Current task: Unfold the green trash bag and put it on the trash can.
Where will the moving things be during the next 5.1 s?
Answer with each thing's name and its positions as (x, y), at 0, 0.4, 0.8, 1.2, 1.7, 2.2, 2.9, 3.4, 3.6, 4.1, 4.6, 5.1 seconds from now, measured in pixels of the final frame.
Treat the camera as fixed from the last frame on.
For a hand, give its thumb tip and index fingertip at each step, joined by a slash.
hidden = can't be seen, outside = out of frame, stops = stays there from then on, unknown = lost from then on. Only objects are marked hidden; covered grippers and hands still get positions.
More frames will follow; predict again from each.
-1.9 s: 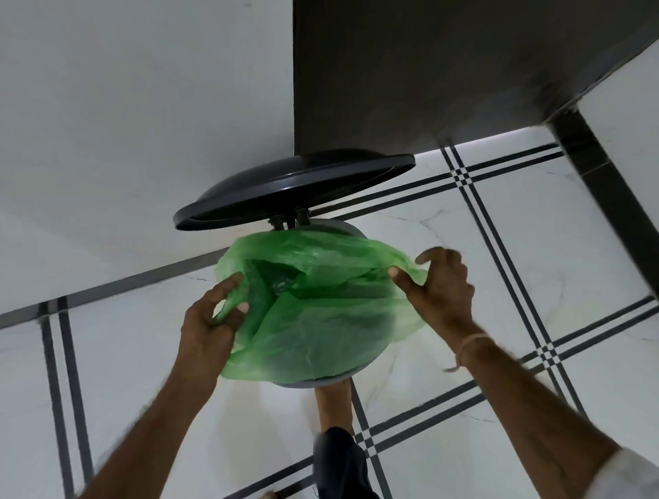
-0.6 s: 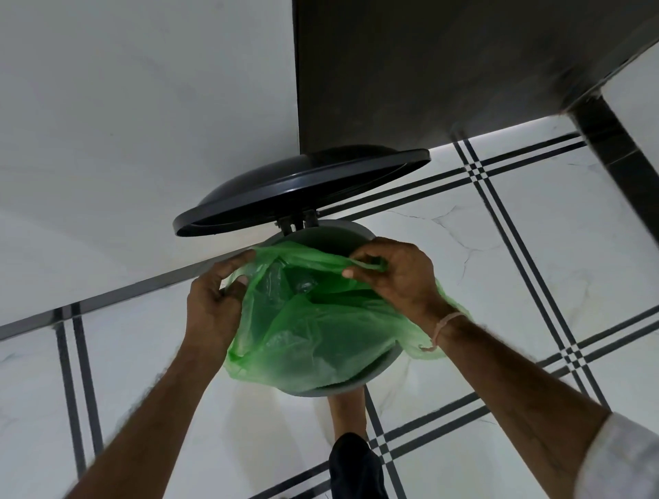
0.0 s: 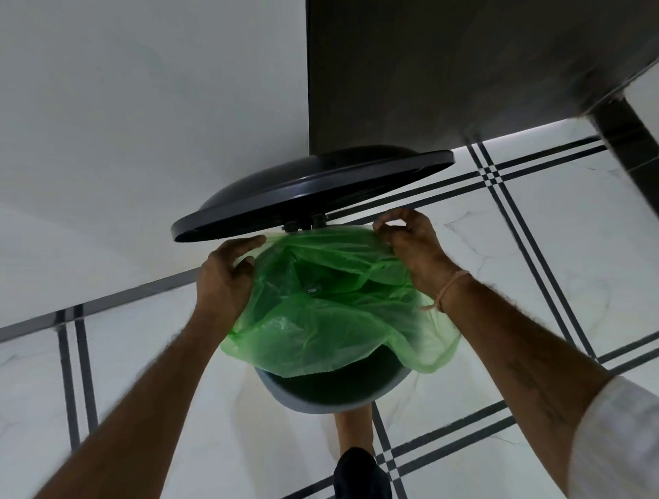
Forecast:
green plastic trash bag: (332, 300) (335, 291) (332, 289) (333, 295) (332, 307) (327, 315) (334, 299) (329, 301) (328, 314) stops
left hand: (247, 261)/(264, 237) (245, 255)/(268, 240) (248, 279)/(268, 256) (232, 309)/(244, 304) (228, 355)/(240, 355) (228, 374)/(227, 350) (234, 371)/(235, 317) (254, 375)/(257, 323) (265, 392)/(246, 362) (259, 395)/(266, 382) (249, 374)/(276, 374) (277, 388)/(284, 367)
right hand: (377, 231)/(376, 227) (387, 233)/(364, 227) (381, 240)/(366, 235) (407, 261)/(402, 259) (433, 295)/(443, 292) (432, 313)/(433, 305) (438, 280)/(417, 249) (421, 289)/(401, 272) (423, 327)/(412, 300) (418, 360)/(415, 359) (425, 332)/(405, 332) (408, 340)/(401, 336)

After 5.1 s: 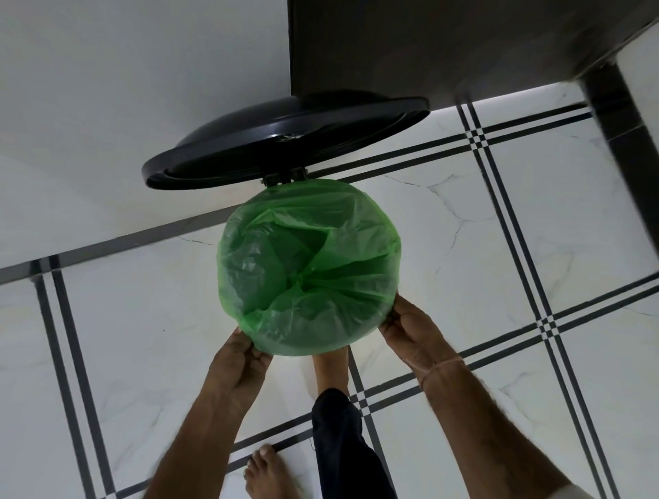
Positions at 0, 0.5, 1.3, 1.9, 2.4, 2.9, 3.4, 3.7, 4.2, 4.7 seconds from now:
green plastic trash bag: (308, 268) (310, 267) (308, 267) (311, 270) (308, 283) (305, 267) stops
left hand: (259, 335)/(265, 316) (246, 319)/(254, 307) (242, 317)/(250, 315) (228, 302)/(250, 290) (229, 301)/(252, 290) (227, 293)/(240, 307) (221, 276)/(231, 280) (218, 263)/(232, 275) (227, 203)/(242, 216) (246, 200)/(256, 214)
right hand: (383, 293)/(376, 289) (393, 294)/(383, 286) (395, 280)/(388, 281) (283, 268)/(297, 244) (291, 274)/(310, 254) (312, 254)/(308, 240) (340, 188)/(334, 180) (334, 170)/(344, 179) (330, 177)/(335, 180) (334, 181)/(336, 191)

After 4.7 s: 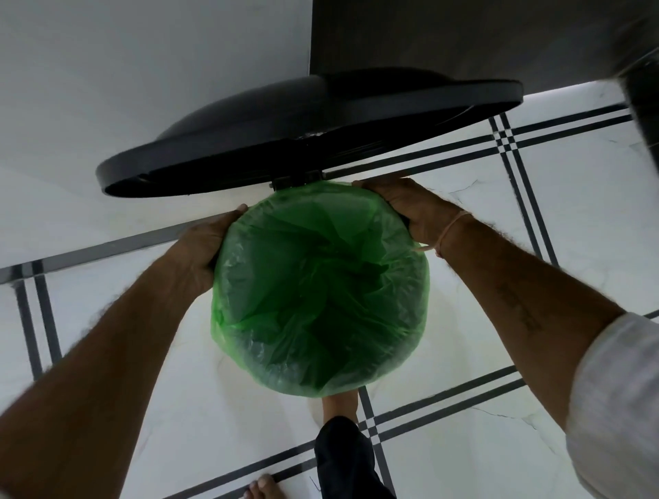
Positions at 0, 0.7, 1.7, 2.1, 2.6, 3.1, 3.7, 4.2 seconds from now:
left hand: (250, 207)/(260, 223) (226, 293)/(238, 278) (218, 303)/(226, 299) (234, 335)/(238, 328) (248, 346)/(249, 329) (240, 349)/(254, 340) (233, 345)/(263, 333) (246, 357)/(267, 345)
right hand: (353, 187)/(353, 198) (411, 250)/(401, 241) (424, 260)/(427, 264) (424, 289)/(417, 298) (422, 298)/(406, 293) (428, 311)/(414, 306) (424, 321)/(394, 325) (402, 332)/(388, 327)

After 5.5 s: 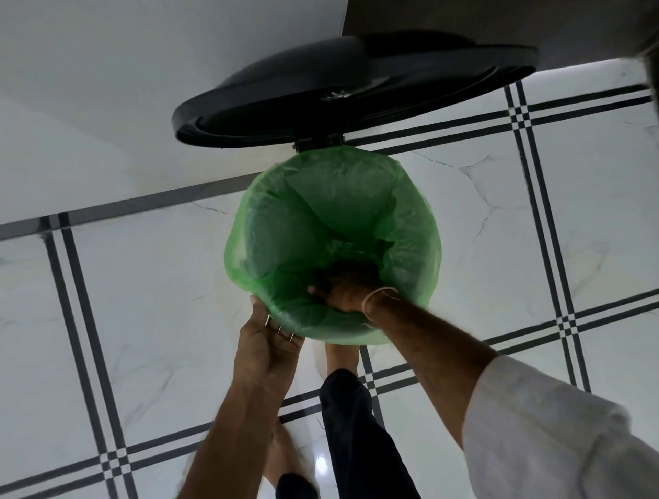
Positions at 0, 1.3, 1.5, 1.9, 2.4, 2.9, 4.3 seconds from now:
green plastic trash bag: (334, 245) (335, 245) (330, 244) (327, 244) (335, 242) (338, 243) (357, 262)
left hand: (261, 293)/(284, 284) (267, 302)/(289, 303) (267, 298)/(280, 296) (260, 296)/(280, 297) (277, 312)/(282, 299) (271, 286)/(282, 289) (148, 85)/(176, 115)
right hand: (307, 285)/(316, 272) (427, 276)/(407, 280) (435, 275)/(405, 278) (415, 280)/(395, 286) (421, 286)/(411, 278) (433, 275)/(420, 276) (546, 35)/(524, 21)

